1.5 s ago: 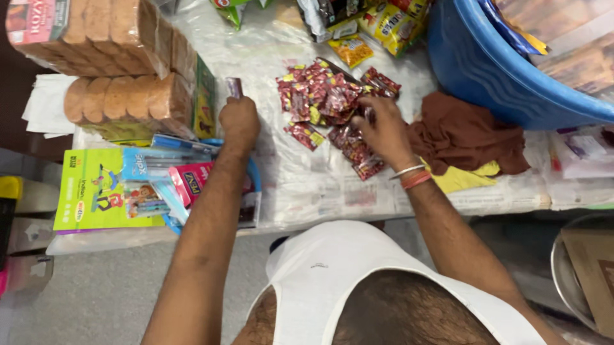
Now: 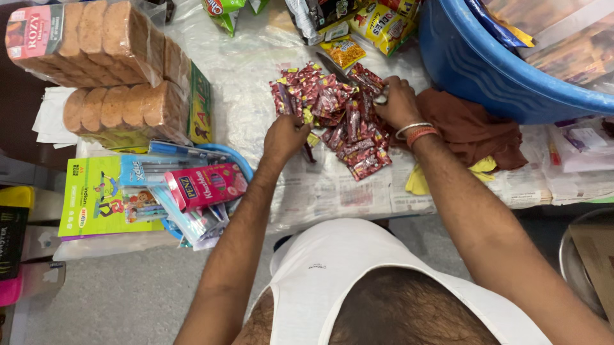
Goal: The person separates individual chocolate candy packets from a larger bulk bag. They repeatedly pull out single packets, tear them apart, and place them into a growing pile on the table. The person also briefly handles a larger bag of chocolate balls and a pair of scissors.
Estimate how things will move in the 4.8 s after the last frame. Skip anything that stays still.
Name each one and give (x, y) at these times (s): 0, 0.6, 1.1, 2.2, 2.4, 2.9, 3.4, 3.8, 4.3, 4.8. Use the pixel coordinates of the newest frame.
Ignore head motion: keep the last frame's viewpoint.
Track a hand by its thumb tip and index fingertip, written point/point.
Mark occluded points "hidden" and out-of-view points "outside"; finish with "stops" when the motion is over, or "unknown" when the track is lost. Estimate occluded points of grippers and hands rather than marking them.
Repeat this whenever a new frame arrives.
metal scissors with brass handles: (355, 84) (372, 81) (376, 62) (262, 113) (253, 112) (228, 107) (232, 118) (246, 116) (246, 123) (242, 115)
long purple candy packet strip: (298, 137) (288, 110) (290, 100) (218, 94) (205, 100) (190, 107) (198, 108) (203, 110) (209, 109) (220, 111)
left hand: (311, 126)/(302, 130) (312, 109)/(297, 96) (304, 95)/(302, 95) (224, 92)/(226, 91) (208, 97)/(213, 95) (194, 106)/(199, 103) (199, 105)/(204, 102) (206, 108)/(212, 105) (213, 107)/(217, 105) (229, 114)/(231, 112)
right hand: (377, 109)/(384, 83) (397, 66)/(392, 74) (420, 42)/(414, 50) (263, 116)/(258, 120) (252, 118)/(250, 120) (227, 114)/(229, 114) (233, 130)/(244, 130) (246, 120)/(251, 125) (248, 131)/(261, 117) (242, 117)/(253, 102)

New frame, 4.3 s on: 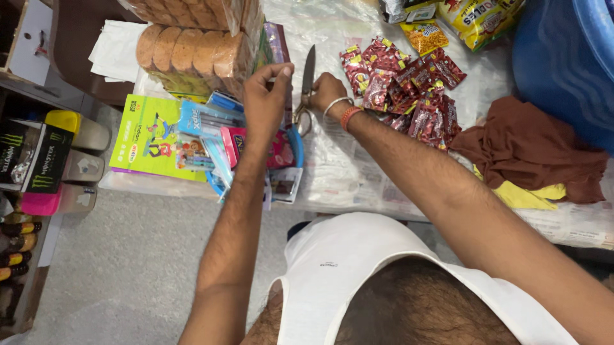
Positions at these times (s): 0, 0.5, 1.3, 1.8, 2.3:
long purple candy packet strip: (283, 71) (293, 76) (328, 71) (366, 81) (391, 82)
left hand: (288, 70)/(292, 68) (302, 82)/(302, 79) (339, 77)/(334, 73) (381, 80)/(381, 75) (389, 96)/(393, 78)
right hand: (302, 101)/(318, 89) (300, 85)/(315, 71) (311, 93)/(310, 89) (372, 81)/(365, 76) (393, 75)/(391, 74)

